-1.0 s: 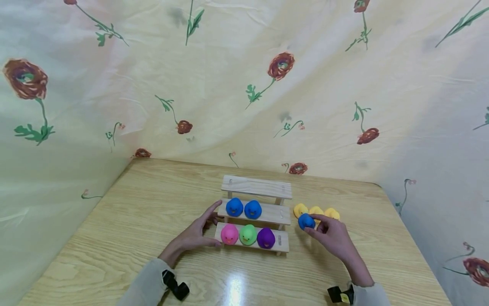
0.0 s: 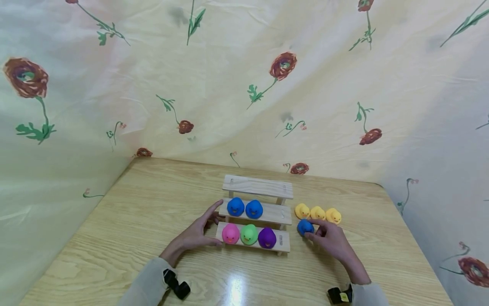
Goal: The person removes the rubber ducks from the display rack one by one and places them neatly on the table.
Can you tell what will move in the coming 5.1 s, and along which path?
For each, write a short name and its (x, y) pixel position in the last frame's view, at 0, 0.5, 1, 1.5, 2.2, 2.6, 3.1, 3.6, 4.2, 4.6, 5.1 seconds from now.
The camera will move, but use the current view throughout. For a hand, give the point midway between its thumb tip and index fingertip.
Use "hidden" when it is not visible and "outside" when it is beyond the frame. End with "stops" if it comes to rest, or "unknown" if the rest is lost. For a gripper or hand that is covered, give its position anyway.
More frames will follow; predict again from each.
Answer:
right hand: (318, 227) (318, 227) (320, 223) (321, 214) (312, 204) (296, 201) (281, 202) (270, 205) (265, 209) stops

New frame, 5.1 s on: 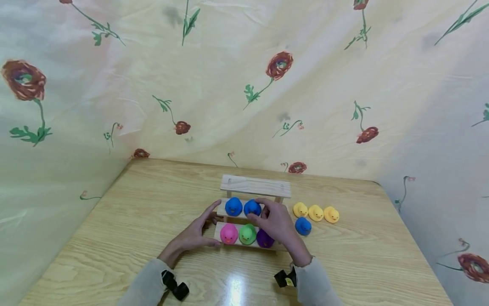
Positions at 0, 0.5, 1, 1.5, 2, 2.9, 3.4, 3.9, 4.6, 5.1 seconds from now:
blue rubber duck: (252, 209) (255, 209) (261, 208) (274, 209) (289, 208) (312, 215) (321, 222) (323, 227) stops
right hand: (263, 210) (265, 210) (272, 209) (285, 210) (300, 210) (324, 215) (333, 222) (334, 227) stops

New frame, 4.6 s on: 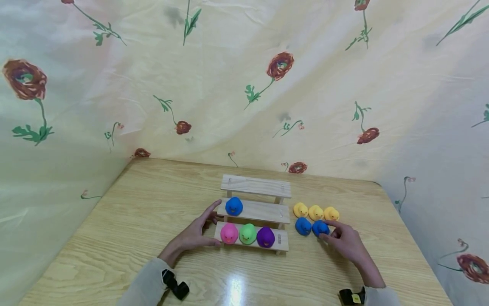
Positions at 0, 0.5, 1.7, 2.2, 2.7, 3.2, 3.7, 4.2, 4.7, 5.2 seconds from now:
right hand: (333, 229) (332, 228) (315, 209) (288, 201) (266, 200) (251, 204) (244, 208) (243, 209) (244, 206) (247, 209)

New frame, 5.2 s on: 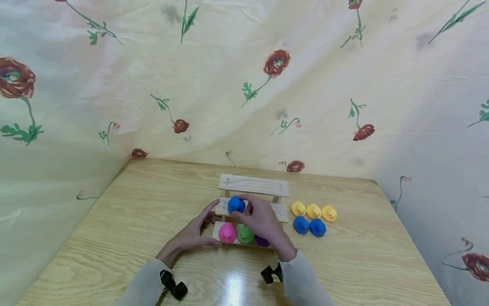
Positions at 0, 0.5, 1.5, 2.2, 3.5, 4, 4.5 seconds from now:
blue rubber duck: (236, 206) (245, 206) (274, 208) (297, 210) (332, 216) (336, 222) (336, 224)
right hand: (246, 207) (255, 206) (284, 209) (309, 211) (344, 216) (348, 221) (350, 224)

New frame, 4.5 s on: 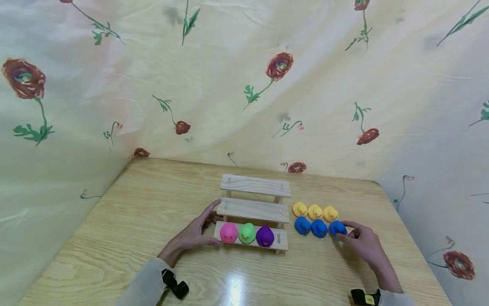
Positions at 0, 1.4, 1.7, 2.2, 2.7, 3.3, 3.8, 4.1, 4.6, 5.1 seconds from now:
right hand: (351, 229) (351, 231) (352, 225) (342, 220) (316, 224) (289, 235) (276, 241) (274, 242) (275, 241) (278, 239)

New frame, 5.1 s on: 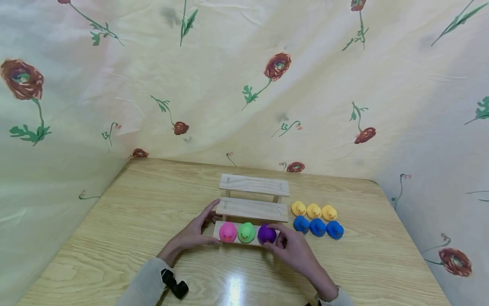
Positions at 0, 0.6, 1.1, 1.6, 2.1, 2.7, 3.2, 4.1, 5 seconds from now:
purple rubber duck: (267, 235) (277, 232) (289, 230) (300, 231) (304, 238) (305, 245) (304, 246) (304, 246) (303, 250)
right hand: (276, 237) (287, 235) (300, 234) (311, 235) (316, 240) (316, 247) (316, 247) (316, 247) (308, 232)

